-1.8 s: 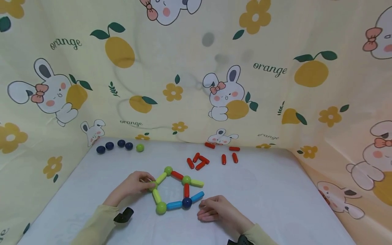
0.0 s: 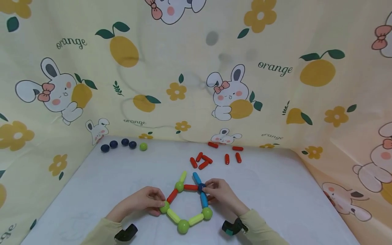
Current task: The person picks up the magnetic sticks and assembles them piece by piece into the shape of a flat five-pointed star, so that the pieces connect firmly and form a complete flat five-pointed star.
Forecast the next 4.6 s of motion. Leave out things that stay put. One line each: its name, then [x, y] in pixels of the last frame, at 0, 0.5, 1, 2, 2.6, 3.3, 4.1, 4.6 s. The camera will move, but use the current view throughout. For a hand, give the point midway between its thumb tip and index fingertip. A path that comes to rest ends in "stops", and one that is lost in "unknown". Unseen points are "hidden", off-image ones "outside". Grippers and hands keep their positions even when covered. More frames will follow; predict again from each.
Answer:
magnetic stick and ball frame: [187, 203] [194, 205] stops
green magnetic ball: [143, 146] [143, 146] [143, 146] [143, 146] [156, 157] [177, 170] [180, 172] [182, 173]
left hand: [169, 203] [176, 214] [174, 201] [152, 144] [162, 156] [182, 167] [184, 169] [187, 170]

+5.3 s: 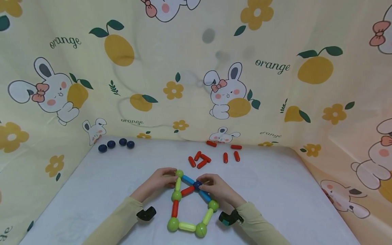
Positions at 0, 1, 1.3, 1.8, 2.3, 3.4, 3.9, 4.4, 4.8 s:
magnetic stick and ball frame: [192, 206] [184, 200] [180, 194] [176, 188] [176, 188] [173, 189] stops
green magnetic ball: [179, 174] [179, 168] [177, 164] [176, 159] [176, 159] [171, 160] stops
red magnetic stick: [202, 164] [202, 164] [202, 164] [203, 168] [198, 173] [194, 173] stops
red magnetic stick: [206, 158] [206, 158] [206, 158] [206, 158] [206, 158] [205, 158] [210, 162] [204, 183] [201, 185]
left hand: [182, 174] [177, 182] [174, 177] [171, 172] [171, 172] [167, 174] stops
right hand: [201, 183] [206, 172] [207, 165] [206, 166] [202, 172] [210, 158] [215, 162] [209, 181] [205, 182]

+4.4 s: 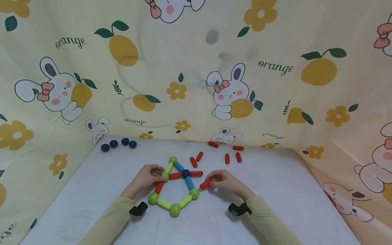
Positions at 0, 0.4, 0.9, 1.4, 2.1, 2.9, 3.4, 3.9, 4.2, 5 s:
magnetic stick and ball frame: [174, 189] [174, 188] [174, 188] [174, 188] [174, 188] [176, 193] [184, 194] [186, 195] [192, 196] [195, 196]
green magnetic ball: [173, 160] [173, 161] [173, 160] [173, 160] [173, 159] [161, 168] [153, 186] [156, 199] [163, 201] [167, 208]
red magnetic stick: [196, 174] [196, 174] [196, 174] [196, 174] [196, 173] [189, 172] [179, 169] [176, 173] [179, 174] [180, 177]
red magnetic stick: [206, 184] [203, 185] [202, 186] [202, 185] [202, 185] [200, 180] [192, 170] stops
left hand: [169, 174] [169, 174] [169, 174] [172, 159] [175, 158] [166, 167] [158, 183] [163, 194] [167, 198] [151, 153]
right hand: [211, 181] [207, 182] [208, 178] [211, 179] [210, 186] [203, 193] [203, 178] [211, 179] [217, 185] [220, 183]

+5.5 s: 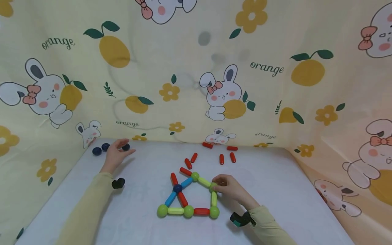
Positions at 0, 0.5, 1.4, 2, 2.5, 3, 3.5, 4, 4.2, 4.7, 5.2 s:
dark blue magnetic ball: [126, 147] [125, 146] [152, 160] [170, 169] [172, 169] stops
left hand: [135, 144] [134, 143] [157, 158] [175, 165] [177, 166] [177, 166] [177, 166] [179, 166] [179, 166] [178, 167] [174, 170]
right hand: [215, 184] [215, 184] [215, 185] [215, 184] [214, 184] [204, 172] [193, 169] [193, 170] [193, 171] [202, 171] [216, 183]

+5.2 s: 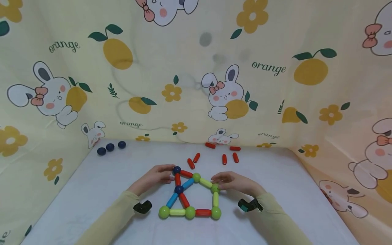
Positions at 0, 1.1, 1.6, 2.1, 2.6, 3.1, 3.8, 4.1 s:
magnetic stick and ball frame: [192, 197] [184, 194] [171, 189] stops
green magnetic ball: [164, 213] [152, 204] [141, 187] stops
red magnetic stick: [178, 180] [172, 176] [168, 168] stops
red magnetic stick: [187, 174] [182, 172] [178, 167] stops
dark blue magnetic ball: [177, 170] [173, 167] [172, 160] stops
red magnetic stick: [190, 163] [190, 163] [190, 163] [191, 163] [190, 162] [193, 166] [195, 172] [195, 173]
left hand: [177, 170] [159, 198] [146, 182] stops
right hand: [218, 183] [210, 187] [199, 181] [197, 162] [195, 161] [197, 166] [198, 172] [200, 167]

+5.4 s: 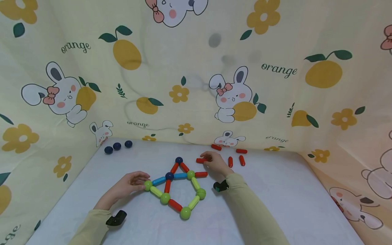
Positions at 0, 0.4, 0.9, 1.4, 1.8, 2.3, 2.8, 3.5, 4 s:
magnetic stick and ball frame: [177, 189] [177, 189] [177, 189] [177, 189] [177, 189] [177, 189] [177, 189] [183, 187] [192, 190]
green magnetic ball: [148, 185] [148, 185] [148, 185] [148, 185] [148, 185] [148, 185] [148, 186] [155, 199] [173, 216]
red magnetic stick: [175, 168] [175, 168] [175, 168] [175, 168] [175, 168] [175, 168] [175, 168] [171, 171] [173, 181]
dark blue magnetic ball: [179, 161] [179, 161] [179, 161] [179, 161] [179, 161] [179, 161] [179, 161] [171, 163] [168, 173]
red magnetic stick: [201, 175] [201, 175] [201, 175] [201, 175] [201, 175] [201, 175] [201, 174] [198, 166] [193, 164]
red magnetic stick: [202, 161] [209, 159] [212, 184] [209, 185] [207, 184] [207, 184] [206, 184] [207, 172] [205, 167]
left hand: [152, 181] [152, 181] [152, 181] [152, 181] [152, 181] [152, 181] [153, 178] [162, 191] [178, 207]
right hand: [206, 160] [213, 160] [215, 182] [213, 182] [212, 179] [214, 178] [213, 192] [213, 182] [221, 187]

